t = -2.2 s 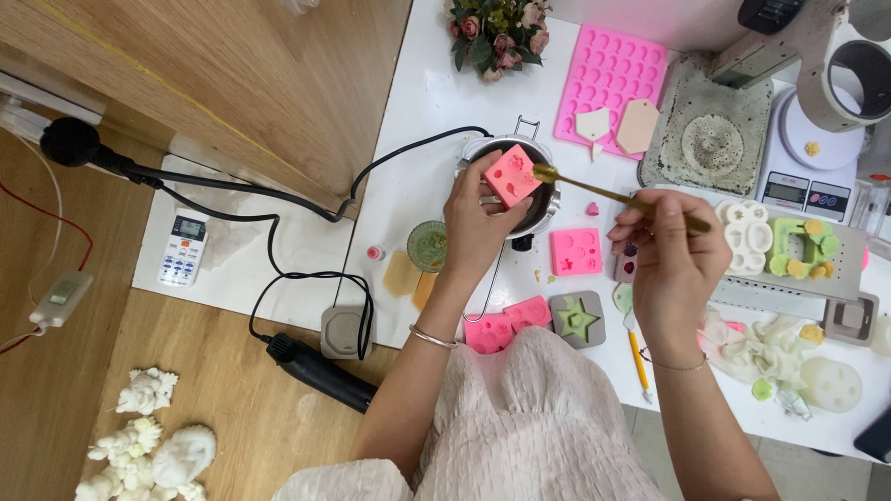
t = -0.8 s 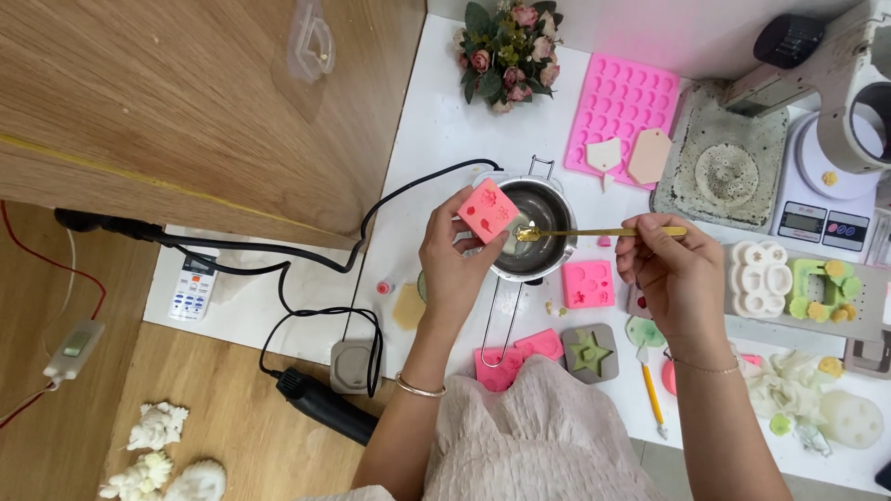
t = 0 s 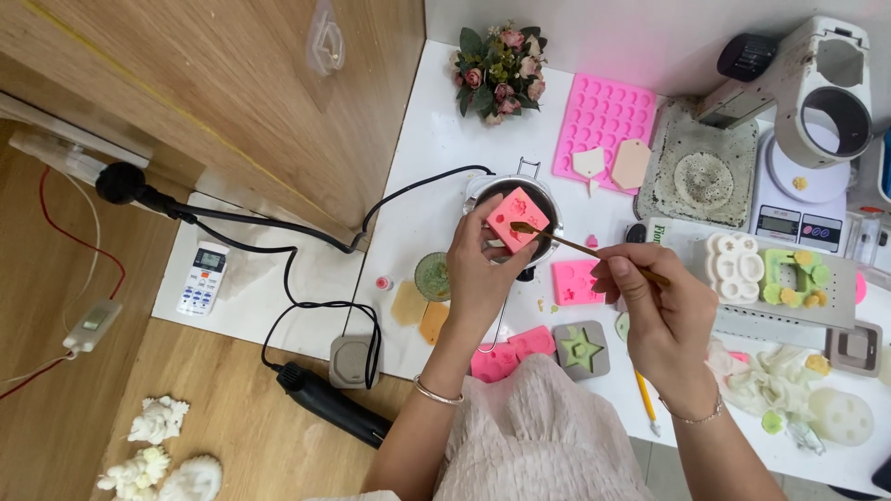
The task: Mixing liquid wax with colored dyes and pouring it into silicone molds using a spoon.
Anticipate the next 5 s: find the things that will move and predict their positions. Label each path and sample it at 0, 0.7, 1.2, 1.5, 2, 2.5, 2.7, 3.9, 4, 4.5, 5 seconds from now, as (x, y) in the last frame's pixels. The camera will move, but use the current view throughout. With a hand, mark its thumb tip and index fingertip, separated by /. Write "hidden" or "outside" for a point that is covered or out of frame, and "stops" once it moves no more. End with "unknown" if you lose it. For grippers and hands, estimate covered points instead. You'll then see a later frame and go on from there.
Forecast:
small coral-pink square silicone mold: (518, 220) (425, 272) (427, 278) (444, 269) (481, 260) (480, 257) (481, 257) (443, 256) (446, 253) (483, 248) (491, 240)
long gold spoon: (588, 250) (545, 241) (535, 250) (563, 251) (559, 283) (557, 302) (548, 302) (535, 255) (551, 251) (568, 269) (567, 294)
left hand: (533, 245)/(499, 198) (449, 292)/(405, 255) (448, 300)/(409, 262) (464, 288)/(427, 251) (502, 282)/(462, 238) (500, 281)/(462, 237) (500, 279)/(461, 236) (463, 277)/(425, 239) (467, 275)/(428, 237) (503, 270)/(466, 226) (512, 262)/(472, 218)
right hand: (616, 264)/(606, 257) (571, 232)/(558, 237) (579, 240)/(563, 245) (613, 243)/(591, 249) (605, 280)/(578, 279) (593, 315)/(573, 301) (579, 314)/(561, 300) (573, 248)/(556, 252) (591, 245)/(572, 250) (621, 266)/(595, 266) (605, 310)/(591, 297)

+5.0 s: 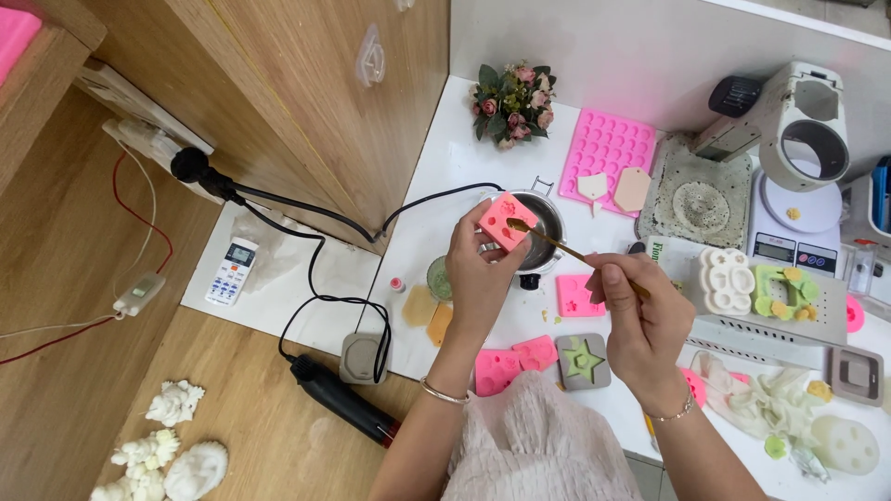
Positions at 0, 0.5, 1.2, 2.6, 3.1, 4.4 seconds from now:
small coral-pink square silicone mold: (508, 221) (510, 219) (511, 221) (515, 214) (505, 214) (505, 194)
long gold spoon: (576, 255) (584, 252) (582, 246) (583, 261) (622, 247) (586, 208)
left hand: (527, 241)/(491, 202) (528, 241)/(491, 198) (531, 246)/(492, 198) (536, 237)/(496, 193) (526, 235)/(490, 193) (523, 214)/(488, 177)
right hand: (610, 266)/(598, 259) (622, 269)/(607, 261) (641, 259)/(616, 252) (634, 287)/(611, 274) (673, 279)/(650, 265) (639, 203)/(615, 204)

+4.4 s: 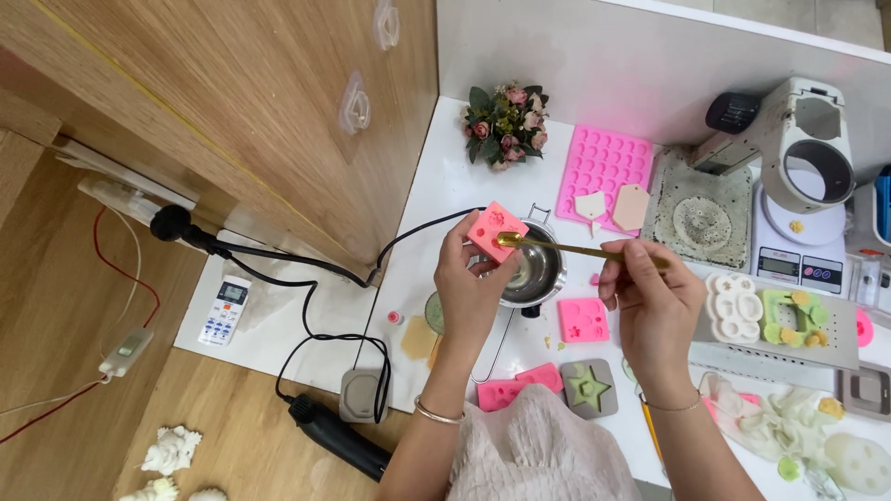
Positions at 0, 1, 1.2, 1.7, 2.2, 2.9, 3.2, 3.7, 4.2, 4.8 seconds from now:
small coral-pink square silicone mold: (497, 232) (500, 228) (496, 236) (489, 287) (579, 351) (753, 438) (765, 451) (766, 461) (737, 452) (737, 450)
long gold spoon: (582, 250) (593, 256) (620, 245) (544, 286) (544, 271) stops
left hand: (517, 254)/(479, 214) (519, 252)/(482, 210) (515, 261)/(478, 216) (508, 313)/(469, 265) (592, 386)/(566, 320) (744, 464)/(734, 393) (751, 475)/(745, 400) (723, 480)/(713, 405) (621, 484)/(613, 443) outside
right hand: (638, 248)/(612, 247) (649, 266)/(625, 259) (680, 257)/(655, 253) (555, 287)/(552, 282) (637, 384)/(661, 325) (758, 475)/(783, 384) (767, 483)/(795, 408) (754, 482)/(788, 431) (727, 469)/(761, 435) (737, 475)/(781, 448)

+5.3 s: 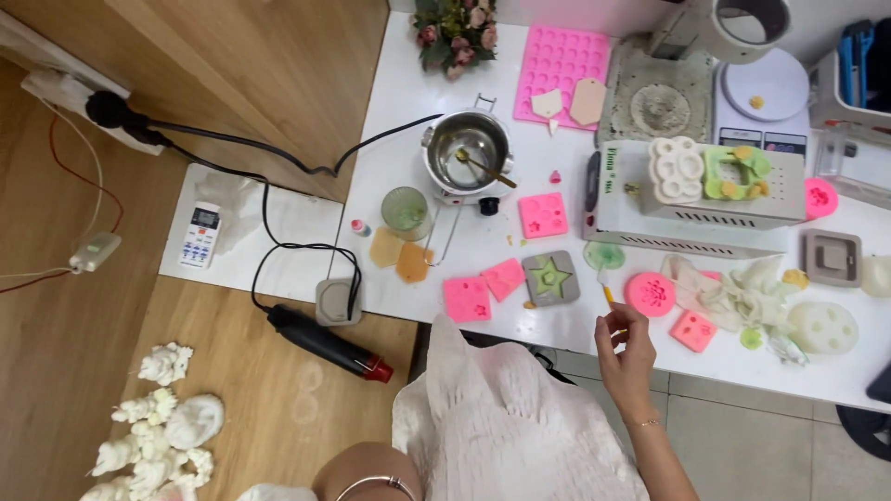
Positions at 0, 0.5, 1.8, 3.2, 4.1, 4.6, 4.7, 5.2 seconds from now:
gray square mold with green star: (550, 278) (550, 278) (543, 280) (566, 287) (555, 277) (560, 271) stops
right hand: (599, 322)/(614, 308) (535, 315)/(539, 301) (556, 293)/(577, 285) (583, 294)/(600, 277) (542, 288)/(552, 273) (548, 280)/(557, 270) (550, 276)/(557, 259) (546, 284)/(566, 266)

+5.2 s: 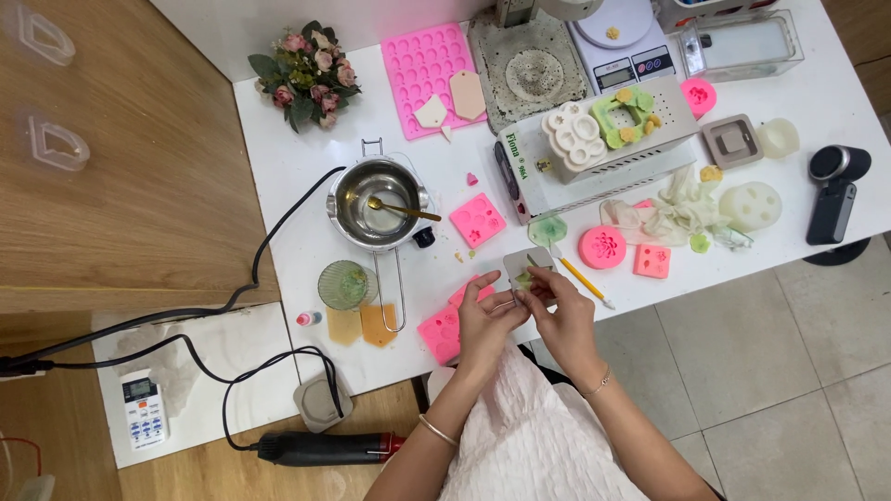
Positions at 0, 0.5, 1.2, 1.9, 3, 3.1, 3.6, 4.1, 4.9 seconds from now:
tiny yellow wax piece: (507, 316) (507, 316) (507, 316) (507, 316) (632, 257) (643, 240) (629, 113) (602, 113) (600, 113)
left hand: (523, 308)/(498, 274) (517, 306)/(493, 276) (513, 296)/(507, 265) (508, 297)/(497, 271) (645, 270)/(633, 254) (662, 250)/(643, 231) (638, 114)/(632, 106) (606, 110)/(601, 113) (597, 109)/(604, 107)
right hand: (521, 293)/(531, 268) (541, 279)/(538, 268) (551, 276)/(555, 267) (569, 301)/(565, 295) (642, 273)/(639, 258) (658, 256)/(654, 235) (752, 195)/(744, 178) (766, 194)/(757, 183) (769, 200)/(761, 194)

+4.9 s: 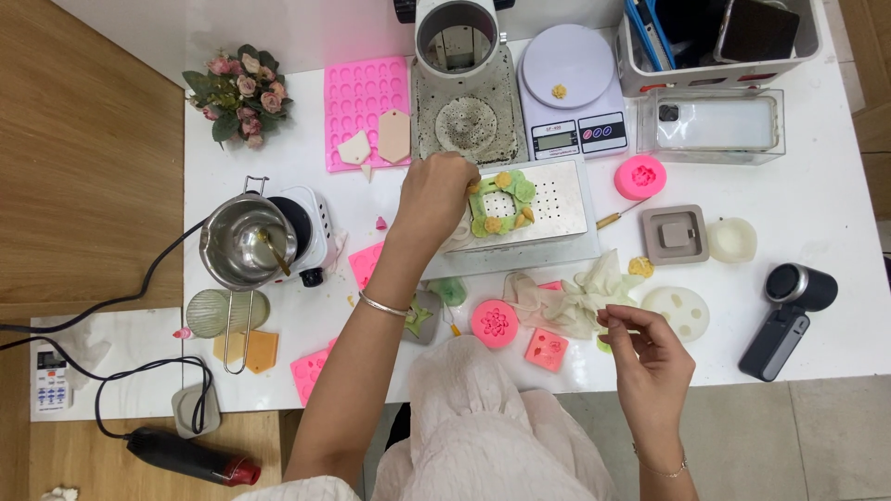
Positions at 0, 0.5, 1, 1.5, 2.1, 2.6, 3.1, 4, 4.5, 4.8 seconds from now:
small coral-pink square silicone mold: (546, 349) (546, 349) (546, 349) (546, 349) (546, 349) (546, 349) (526, 339) (523, 347) (513, 335) (513, 335)
black handheld fan: (784, 320) (784, 320) (784, 320) (784, 320) (784, 320) (784, 320) (784, 320) (784, 320) (784, 320) (744, 297)
left hand: (458, 185)/(470, 183) (463, 195)/(464, 192) (463, 203)/(462, 194) (487, 278)/(463, 283) (363, 426)/(368, 393) (298, 425)/(298, 422) (294, 433)/(305, 407) (307, 429)/(314, 403) (336, 417)/(340, 390) (353, 418)/(358, 393)
right hand: (613, 319)/(610, 309) (612, 319)/(610, 309) (615, 322)/(611, 311) (603, 324)/(603, 323) (549, 387)/(573, 358) (477, 422)/(495, 385) (531, 370)/(543, 321) (526, 364)/(543, 330) (759, 302)/(789, 313) (734, 298)/(758, 311)

